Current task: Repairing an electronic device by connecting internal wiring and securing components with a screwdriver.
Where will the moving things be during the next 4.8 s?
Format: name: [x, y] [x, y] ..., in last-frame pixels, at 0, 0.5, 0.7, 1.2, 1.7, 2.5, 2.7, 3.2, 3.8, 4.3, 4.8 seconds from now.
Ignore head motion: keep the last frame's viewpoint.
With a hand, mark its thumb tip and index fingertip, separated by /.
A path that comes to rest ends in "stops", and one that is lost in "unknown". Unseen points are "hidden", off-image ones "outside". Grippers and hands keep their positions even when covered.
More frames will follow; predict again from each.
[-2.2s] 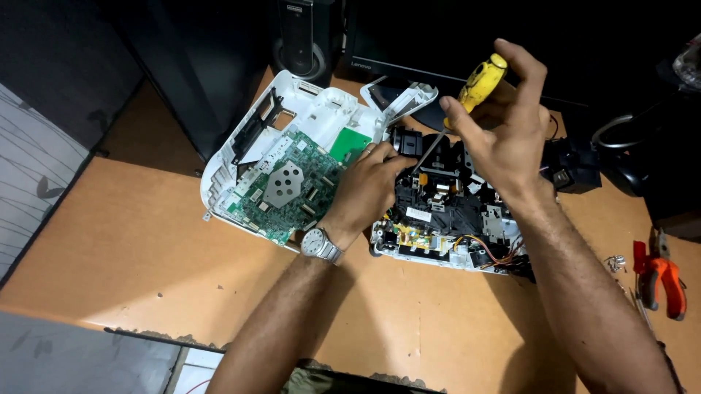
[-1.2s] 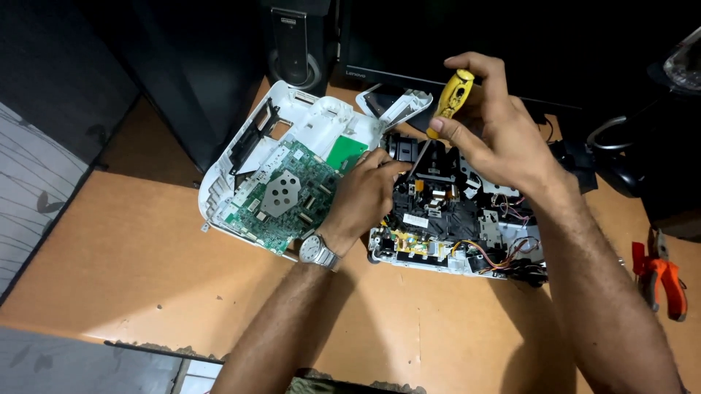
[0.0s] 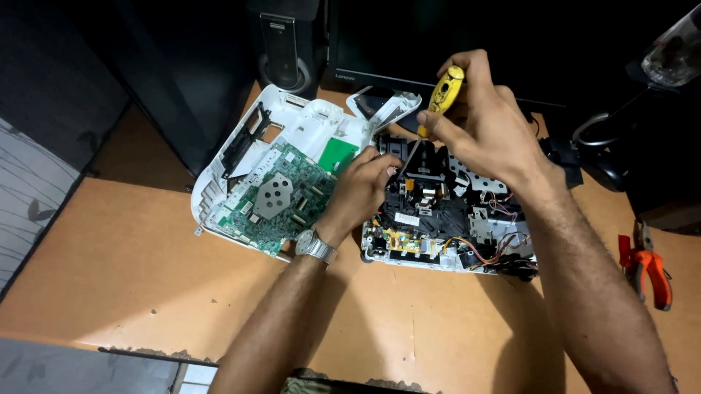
yellow-handled screwdriver: [434, 113] [454, 103] [461, 102] [466, 104] [475, 107] [565, 102] [570, 106] [564, 105] [576, 107] [564, 105] [556, 107]
left hand: [385, 168]/[399, 163] [382, 172]/[399, 168] [382, 173]/[399, 168] [401, 178]/[396, 173] [404, 178]/[401, 174] [394, 175]/[400, 165] [390, 169]/[397, 160] [374, 164]/[381, 141] [405, 161]/[375, 143] [403, 173]/[380, 147] [405, 176]/[380, 143]
right hand: [421, 114]/[445, 77] [441, 101]/[475, 57] [450, 96]/[486, 54] [455, 99]/[495, 58] [455, 111]/[500, 61] [549, 95]/[620, 60] [558, 95]/[631, 66] [549, 93]/[622, 63] [562, 91]/[637, 63] [548, 91]/[623, 63] [544, 95]/[611, 68]

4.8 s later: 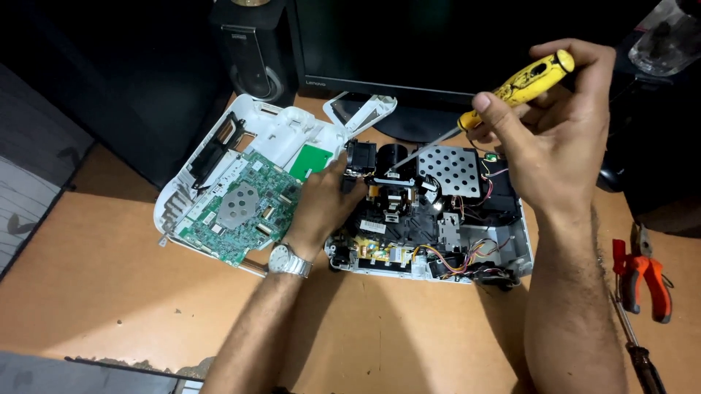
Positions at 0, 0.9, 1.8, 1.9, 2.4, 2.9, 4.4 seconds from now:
yellow-handled screwdriver: [491, 105] [498, 105] [495, 102] [498, 99] [501, 105] [477, 140] [446, 172]
left hand: [370, 181]/[346, 149] [360, 178]/[345, 153] [366, 170]/[338, 141] [365, 170]/[338, 142] [366, 170]/[343, 138] [366, 174]/[342, 128] [366, 177]/[346, 128]
right hand: [478, 94]/[541, 61] [483, 91]/[552, 57] [482, 85]/[550, 53] [487, 84]/[554, 50] [491, 93]/[573, 54] [462, 141]/[542, 84] [433, 182]/[485, 128]

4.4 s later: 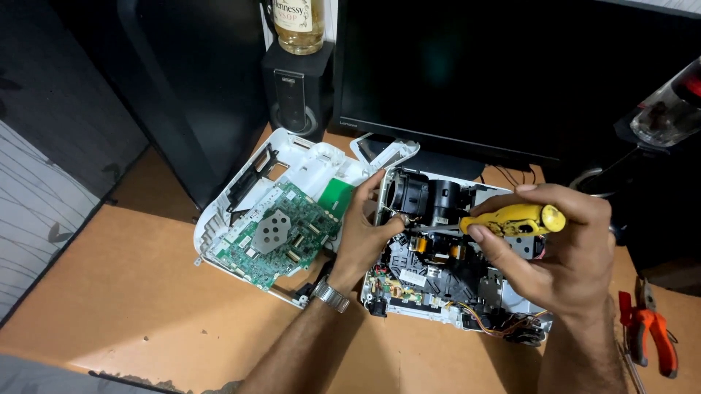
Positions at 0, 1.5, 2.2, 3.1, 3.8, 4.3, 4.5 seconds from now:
yellow-handled screwdriver: [491, 223] [466, 229] [455, 232] [440, 213] [416, 186] stops
left hand: [402, 218]/[384, 171] [403, 221]/[386, 173] [403, 224]/[387, 172] [398, 220]/[382, 176] [394, 217]/[390, 202] [393, 216]/[395, 208] [392, 217]/[395, 207]
right hand: [476, 231]/[531, 191] [451, 245]/[484, 195] [445, 254]/[467, 209] [425, 233]/[457, 177] [416, 182]/[417, 144] [410, 173]/[416, 145] [408, 175]/[415, 147]

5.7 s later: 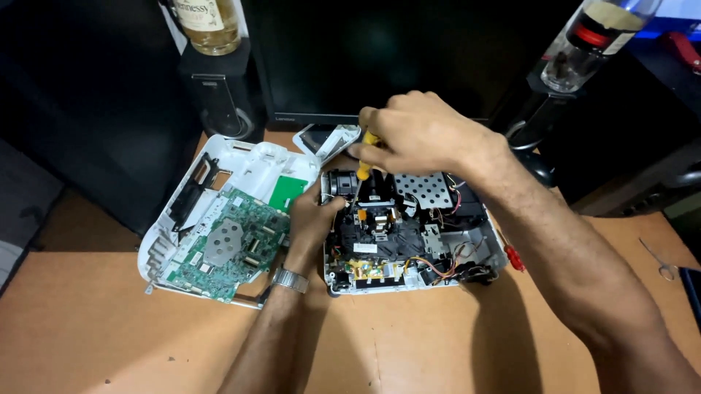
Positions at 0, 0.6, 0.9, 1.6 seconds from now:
left hand: [348, 202]/[335, 176] [345, 198]/[343, 173] [335, 192]/[326, 175] [361, 192]/[356, 200]
right hand: [350, 151]/[379, 141] [340, 157]/[385, 143] [348, 151]/[369, 137] [347, 169]/[353, 148]

